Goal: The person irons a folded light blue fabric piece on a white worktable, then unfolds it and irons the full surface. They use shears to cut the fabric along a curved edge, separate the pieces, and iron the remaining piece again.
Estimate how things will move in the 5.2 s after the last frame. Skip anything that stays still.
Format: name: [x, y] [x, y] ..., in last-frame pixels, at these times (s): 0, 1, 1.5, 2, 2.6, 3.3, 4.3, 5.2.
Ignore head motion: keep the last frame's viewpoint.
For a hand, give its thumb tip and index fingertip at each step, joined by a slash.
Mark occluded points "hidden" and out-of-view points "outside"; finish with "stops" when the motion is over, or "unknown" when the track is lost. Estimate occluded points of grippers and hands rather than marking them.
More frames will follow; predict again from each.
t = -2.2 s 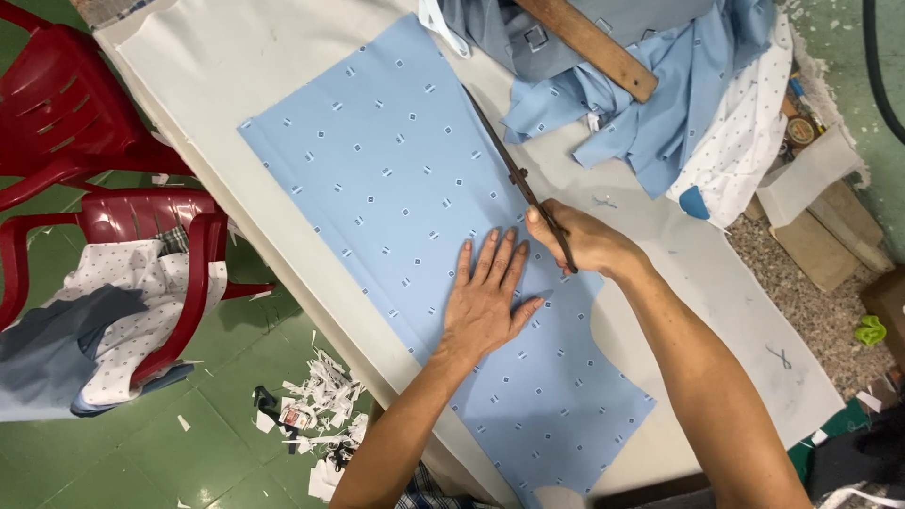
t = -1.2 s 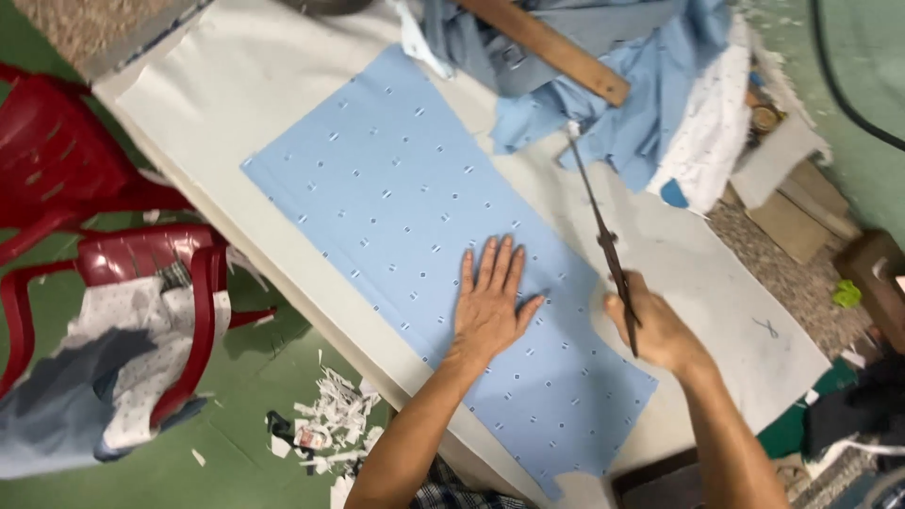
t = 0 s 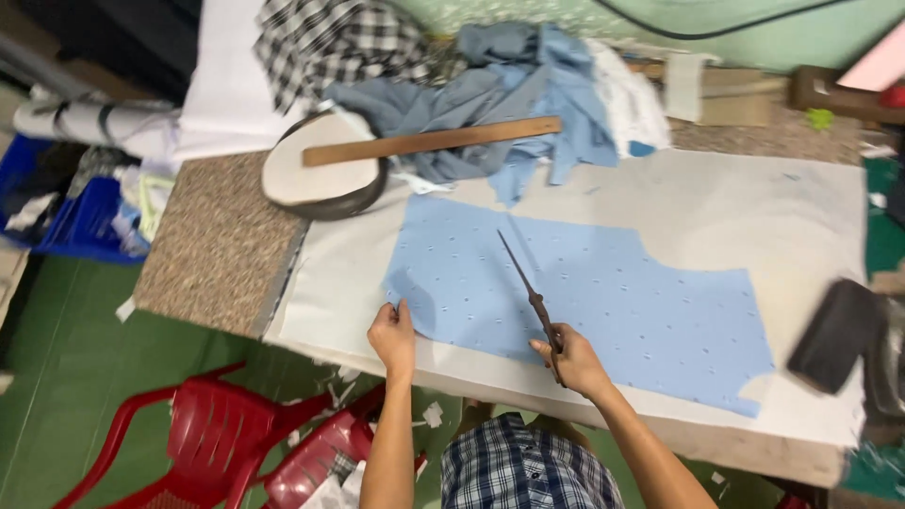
light blue patterned fabric piece: [573, 297] [610, 309] [603, 305] stops
large dark tailor's shears: [536, 300] [670, 343] [652, 379] [638, 399] [634, 264] [653, 260] [639, 420] [641, 437]
left hand: [405, 305]/[405, 315] [605, 350]/[585, 311] [592, 265]/[582, 247] [594, 236]/[591, 207] [625, 376]/[604, 333] [634, 386]/[616, 340] [609, 356]/[605, 330] [607, 354]/[613, 343]
right hand: [532, 343]/[546, 336] [663, 381]/[666, 379] [653, 426]/[654, 421] [640, 444]/[641, 436] [631, 302]/[643, 311] [654, 302]/[670, 305] [662, 466]/[629, 465] [658, 479]/[631, 467]

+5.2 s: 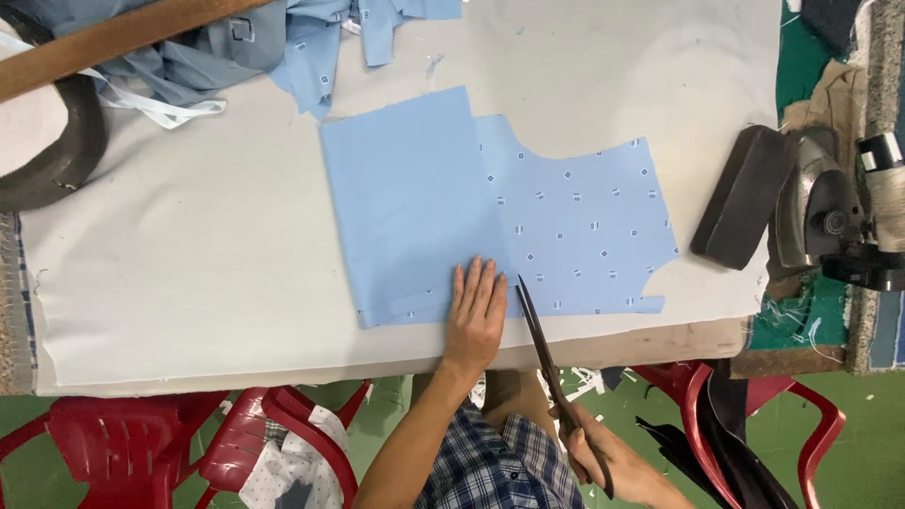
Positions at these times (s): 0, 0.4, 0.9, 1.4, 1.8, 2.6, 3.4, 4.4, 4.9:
large dark tailor's shears: [550, 373] [538, 357] [534, 350] [536, 356] [531, 334] [524, 305] [522, 286] [511, 246] [511, 239]
right hand: [568, 427]/[545, 402] [548, 415]/[532, 405] [539, 406]/[527, 400] [544, 411]/[526, 401] [539, 388]/[524, 379] [530, 360]/[519, 353] [525, 334]/[513, 334] [512, 290]/[510, 312] [513, 281]/[510, 306]

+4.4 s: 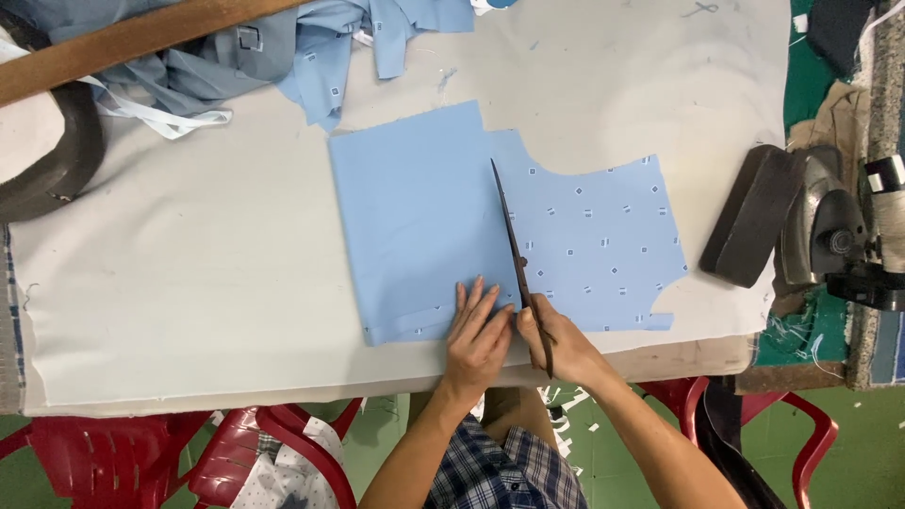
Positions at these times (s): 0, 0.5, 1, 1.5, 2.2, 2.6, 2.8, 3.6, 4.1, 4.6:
large dark tailor's shears: [519, 263] [519, 256] [513, 239] [505, 214] [506, 202] [588, 361] [568, 417] [544, 394] [542, 388] [574, 369]
left hand: [509, 313]/[513, 306] [508, 314]/[514, 306] [508, 313]/[512, 308] [505, 313]/[509, 310] [508, 314]/[509, 309] [510, 321]/[501, 299] [508, 324]/[484, 282] stops
right hand: [521, 309]/[517, 329] [522, 300]/[517, 324] [513, 279]/[511, 309] [505, 249]/[504, 283] [517, 240]/[510, 272] [598, 422]/[581, 419] [592, 463]/[569, 474] [554, 456]/[531, 448] [543, 447]/[535, 449] [571, 427]/[554, 408]

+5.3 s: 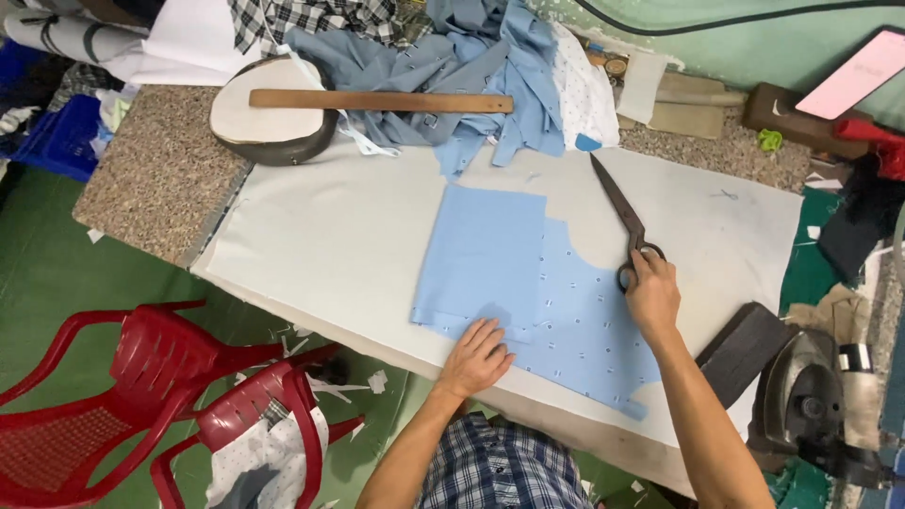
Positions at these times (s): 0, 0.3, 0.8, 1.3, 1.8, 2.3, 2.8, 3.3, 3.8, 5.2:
light blue patterned fabric piece: [534, 290] [538, 285] [522, 289] [387, 351] outside outside outside outside outside hidden
left hand: [516, 354]/[506, 346] [509, 354]/[503, 339] [390, 320]/[381, 295] [253, 446]/[230, 420] outside outside outside outside [304, 432]/[276, 412] [353, 216]/[345, 189]
right hand: [630, 278]/[635, 256] [592, 351]/[600, 325] [526, 382]/[540, 341] [449, 381]/[449, 344] [242, 407]/[209, 412] [199, 480]/[200, 481] outside outside/[268, 499] [389, 414]/[387, 394] [476, 211]/[485, 193]

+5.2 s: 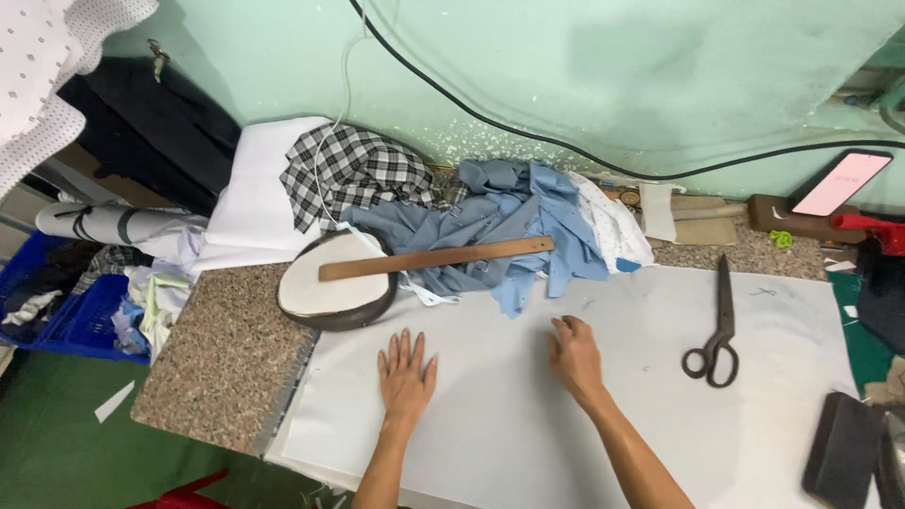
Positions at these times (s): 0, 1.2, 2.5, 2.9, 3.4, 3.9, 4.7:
gray-blue fabric piece with diamond print: [460, 238] [640, 439] [621, 420] [575, 396] [573, 397] outside [567, 448]
wooden ruler: [436, 257] [484, 290] [502, 239] stops
left hand: [437, 362]/[424, 336] [482, 294]/[478, 293] [402, 380]/[423, 356] [392, 429]/[403, 394] [469, 442]/[466, 427] [361, 504]/[376, 479] [458, 450]/[435, 416]
right hand: [552, 337]/[556, 319] [722, 478]/[714, 485] [834, 457]/[817, 422] [713, 490]/[705, 482] [737, 490]/[732, 481] outside [659, 508]/[689, 480]

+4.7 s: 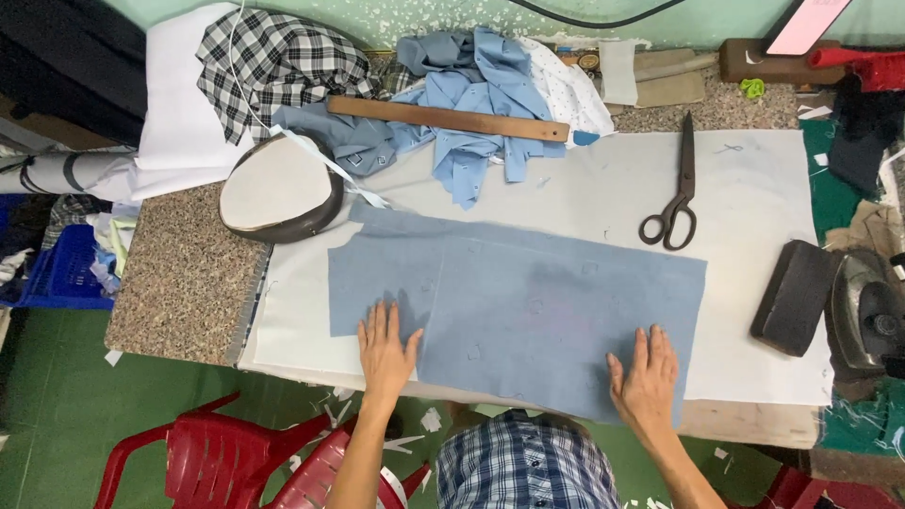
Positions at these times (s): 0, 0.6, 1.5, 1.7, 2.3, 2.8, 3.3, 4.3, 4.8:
gray-blue fabric piece with diamond print: [516, 311] [516, 335] [539, 345] [500, 342] [524, 346] [538, 349] [494, 350] [500, 355] [500, 355]
dark rectangular pressing block: [793, 297] [793, 297] [793, 297] [793, 297] [793, 297] [793, 297] [793, 297] [802, 291] [795, 339]
left hand: [418, 331]/[394, 303] [408, 357]/[384, 330] [428, 359]/[397, 331] [384, 344]/[356, 317] [451, 388]/[425, 357] [411, 376]/[386, 351] [380, 379]/[355, 349] [844, 339]/[814, 295] [824, 369]/[819, 336]
right hand: [612, 358]/[641, 331] [628, 399]/[650, 365] [655, 406]/[685, 369] [606, 411]/[627, 369] [659, 433]/[674, 392] [663, 428]/[682, 391] [605, 423]/[624, 387] outside outside

